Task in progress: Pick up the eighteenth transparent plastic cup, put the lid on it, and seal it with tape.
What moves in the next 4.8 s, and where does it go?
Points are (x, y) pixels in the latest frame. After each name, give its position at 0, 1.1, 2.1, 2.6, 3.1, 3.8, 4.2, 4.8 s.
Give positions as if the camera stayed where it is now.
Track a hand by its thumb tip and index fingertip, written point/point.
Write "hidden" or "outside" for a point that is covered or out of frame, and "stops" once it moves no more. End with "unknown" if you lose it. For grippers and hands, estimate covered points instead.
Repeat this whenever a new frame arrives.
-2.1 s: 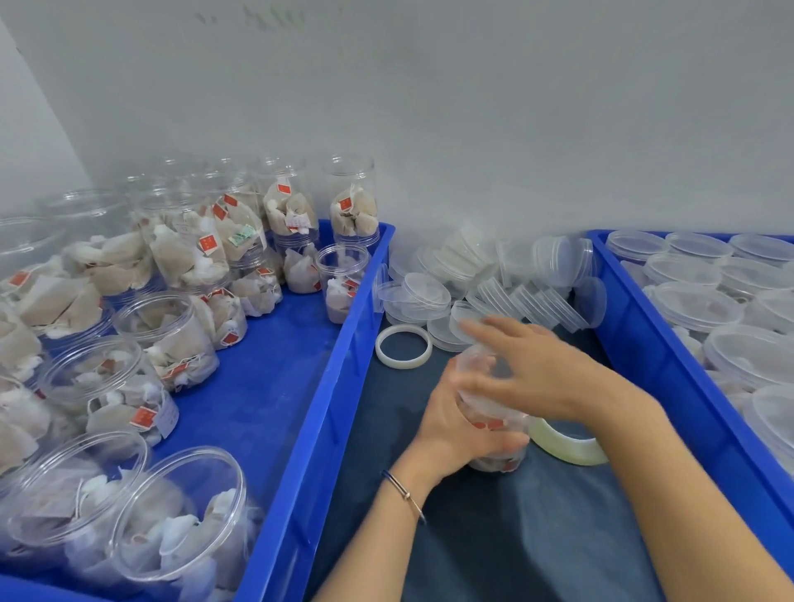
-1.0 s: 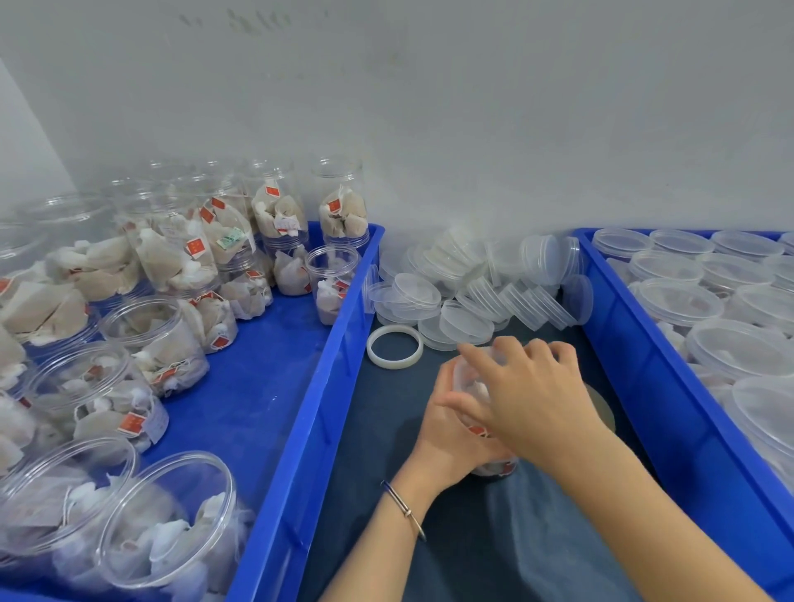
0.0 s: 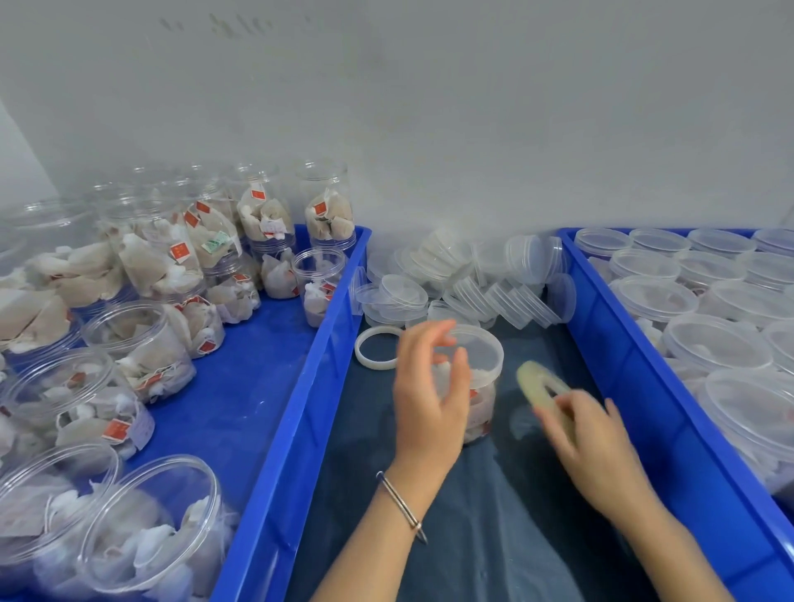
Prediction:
yellowish roll of clear tape: (548, 397) (535, 382) (547, 374) (555, 378) (550, 379) (571, 366) (605, 384) (572, 368)
left hand: (473, 347)/(461, 314) (502, 361)/(511, 331) (510, 363)/(510, 328) (516, 363)/(516, 354) (502, 362)/(509, 369) (514, 356)/(516, 363) (451, 404)/(446, 405) (437, 392)/(434, 399)
right hand: (543, 401)/(552, 410) (521, 391)/(526, 393) (502, 389)/(535, 321) (530, 427)/(519, 349) (532, 418)/(526, 343) (548, 383)/(551, 335) (529, 407)/(519, 336) (507, 390)/(490, 336)

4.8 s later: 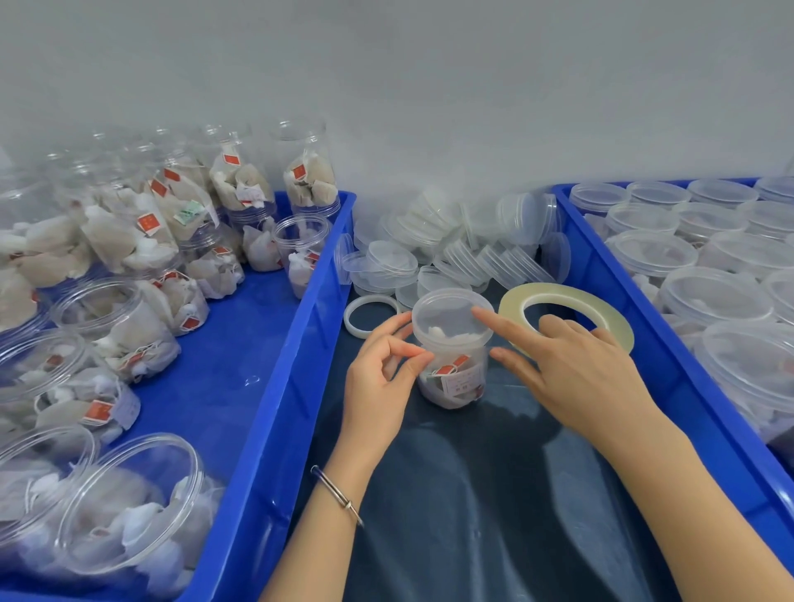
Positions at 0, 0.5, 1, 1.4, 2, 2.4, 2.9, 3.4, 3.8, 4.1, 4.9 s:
clear plastic cup of tea bags: (452, 357) (450, 352) (453, 350) (460, 343) (443, 355) (439, 364) (446, 349) (427, 360) (442, 376) (441, 380) (435, 362)
translucent round plastic lid: (453, 318) (452, 314) (451, 313) (455, 310) (437, 319) (436, 330) (436, 329) (419, 323) (438, 343) (440, 343) (431, 325)
yellowish roll of clear tape: (566, 325) (558, 323) (554, 326) (552, 327) (556, 312) (492, 294) (513, 312) (557, 319) (520, 293) (478, 294) (498, 289)
left hand: (427, 358)/(424, 365) (425, 346)/(399, 322) (406, 331)/(423, 307) (495, 351)/(449, 309) (458, 378)/(433, 323) (449, 391)/(422, 316) (496, 383)/(413, 289) (459, 363)/(407, 288) (462, 394)/(437, 307) (455, 395)/(440, 306) (470, 337)/(466, 305)
right hand: (499, 353)/(480, 298) (491, 343)/(472, 292) (489, 337)/(471, 290) (497, 336)/(487, 284) (531, 324)/(558, 341) (477, 313)/(500, 324) (489, 338)/(499, 340) (544, 353)/(570, 359) (500, 310)/(525, 316) (465, 315)/(474, 316) (481, 311)/(495, 310)

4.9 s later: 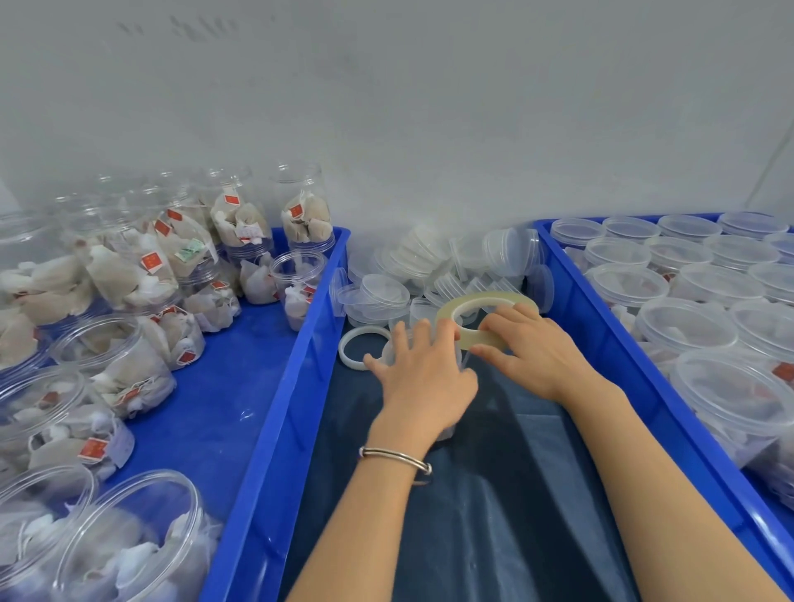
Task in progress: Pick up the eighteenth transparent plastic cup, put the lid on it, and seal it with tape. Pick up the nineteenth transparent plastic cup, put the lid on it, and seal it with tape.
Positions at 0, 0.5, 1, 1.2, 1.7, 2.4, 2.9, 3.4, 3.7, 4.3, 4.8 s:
clear plastic cup of tea bags: (427, 395) (428, 392) (416, 380) (425, 384) (659, 296) hidden hidden hidden hidden hidden hidden
translucent round plastic lid: (423, 357) (409, 342) (394, 326) (413, 339) (623, 285) hidden hidden hidden hidden hidden hidden
yellowish roll of clear tape: (486, 320) (496, 324) (528, 374) (497, 378) (507, 381) stops
clear plastic cup of tea bags: (136, 549) (136, 549) (136, 549) (136, 549) (136, 549) (136, 549) (136, 549) (136, 549) (136, 549) (156, 558) (182, 485)
left hand: (461, 367)/(456, 337) (465, 345)/(454, 330) (421, 320)/(411, 312) (447, 344)/(433, 320) (703, 302)/(676, 254) unknown
right hand: (471, 342)/(484, 341) (475, 346)/(490, 346) (505, 385)/(514, 391) (470, 392)/(481, 379) (620, 360)/(699, 259) unknown

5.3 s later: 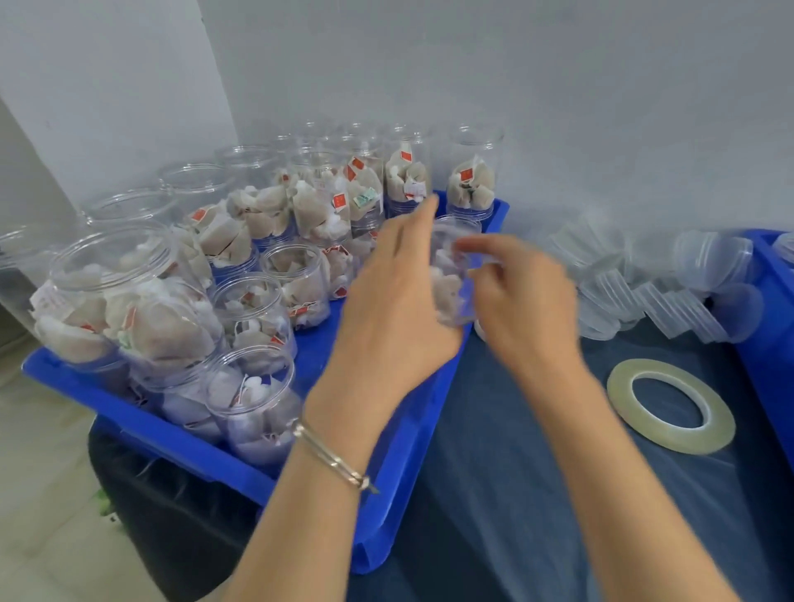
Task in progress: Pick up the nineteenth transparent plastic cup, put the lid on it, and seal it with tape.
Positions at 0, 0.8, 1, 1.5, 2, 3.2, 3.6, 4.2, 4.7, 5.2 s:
yellowish roll of clear tape: (670, 406) (670, 406) (670, 406) (670, 406) (670, 406) (670, 406) (719, 398) (745, 357) (734, 357) (737, 358)
clear plastic cup of tea bags: (444, 279) (577, 391) (580, 382) (584, 370) (578, 376) (592, 383) (615, 385) stops
translucent round plastic lid: hidden (581, 312) (592, 322) (670, 303) (587, 332) (603, 345) (627, 346) stops
left hand: (475, 313)/(443, 192) (603, 425)/(568, 333) (603, 413)/(570, 327) (607, 399)/(568, 310) (586, 358)/(595, 344) (611, 414)/(560, 314) (591, 308)/(599, 286) (718, 329)/(709, 285) (673, 298)/(683, 318) (683, 308)/(675, 302)
right hand: (504, 270)/(463, 240) (568, 343)/(575, 298) (573, 341)/(577, 310) (698, 275)/(677, 279) (547, 332)/(547, 319) (648, 388)/(668, 354) (720, 389)/(723, 412) (728, 387)/(758, 381) (707, 381)/(742, 374) (718, 400)/(742, 378)

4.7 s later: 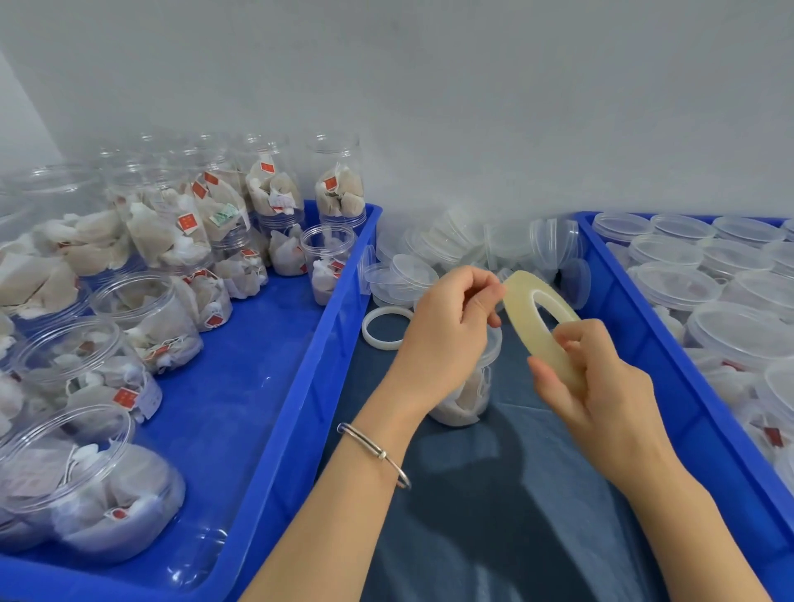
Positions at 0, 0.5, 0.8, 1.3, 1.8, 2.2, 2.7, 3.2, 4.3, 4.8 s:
yellowish roll of clear tape: (548, 330) (549, 331) (561, 330) (577, 364) (568, 350) (560, 347) (553, 351) (571, 337) (531, 325) (555, 335)
clear plastic cup of tea bags: (462, 376) (462, 376) (462, 376) (462, 376) (462, 376) (457, 372) (458, 370) (423, 365) (453, 386) (430, 383)
translucent round plastic lid: (464, 338) (464, 338) (464, 338) (464, 338) (464, 338) (458, 333) (460, 334) (422, 324) (455, 348) (433, 340)
left hand: (499, 285)/(507, 302) (503, 294)/(499, 289) (507, 293)/(504, 302) (422, 381)/(427, 388) (421, 364)/(424, 375) (426, 352)/(425, 355) (505, 390)/(453, 327) (455, 374)/(411, 318) (482, 416)/(434, 328) (471, 380)/(428, 316)
right hand: (525, 357)/(554, 344) (534, 373)/(553, 348) (541, 344)/(566, 298) (516, 381)/(501, 322) (510, 369)/(492, 318) (504, 360)/(481, 318) (500, 362)/(481, 316) (559, 363)/(579, 383) (504, 343)/(521, 353) (528, 358)/(559, 373)

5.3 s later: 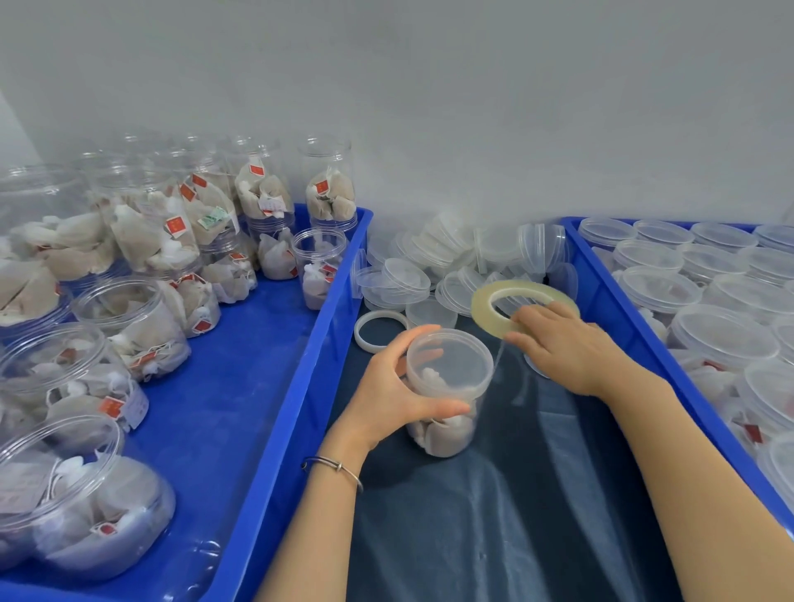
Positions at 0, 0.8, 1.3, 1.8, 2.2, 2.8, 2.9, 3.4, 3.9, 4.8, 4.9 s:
yellowish roll of clear tape: (525, 312) (520, 320) (519, 321) (540, 335) (526, 378) (518, 395) stops
clear plastic cup of tea bags: (445, 402) (449, 386) (450, 380) (452, 372) (433, 353) (557, 270) (654, 259) (708, 289) (712, 294) (689, 363) (688, 364)
translucent round plastic lid: (449, 362) (454, 344) (453, 340) (453, 333) (426, 310) (536, 264) (629, 253) (686, 249) (674, 258) (701, 341) (701, 341)
lidded clear cup of tea bags: (769, 412) (769, 412) (769, 412) (769, 412) (769, 412) (769, 412) (769, 412) (769, 412) outside outside outside
lidded clear cup of tea bags: (722, 348) (722, 348) (722, 348) (722, 348) (722, 348) (722, 348) (722, 348) (727, 361) (733, 374) outside outside
left hand: (462, 414)/(441, 334) (497, 373)/(479, 319) (500, 346)/(484, 324) (502, 342)/(489, 317) (469, 309)/(458, 298) (598, 280)/(576, 236) (682, 270)/(668, 222) (750, 277)/(731, 222) (737, 280)/(706, 230) (701, 379)/(673, 294) (702, 389)/(676, 297)
right hand: (505, 330)/(517, 340) (508, 342)/(508, 340) (502, 342)/(505, 339) (507, 341)/(514, 347) (506, 395)/(512, 404) (544, 303)/(621, 227) (615, 278)/(708, 216) (663, 325)/(736, 290) (729, 356)/(724, 310) (699, 375)/(693, 301) (690, 378)/(693, 301)

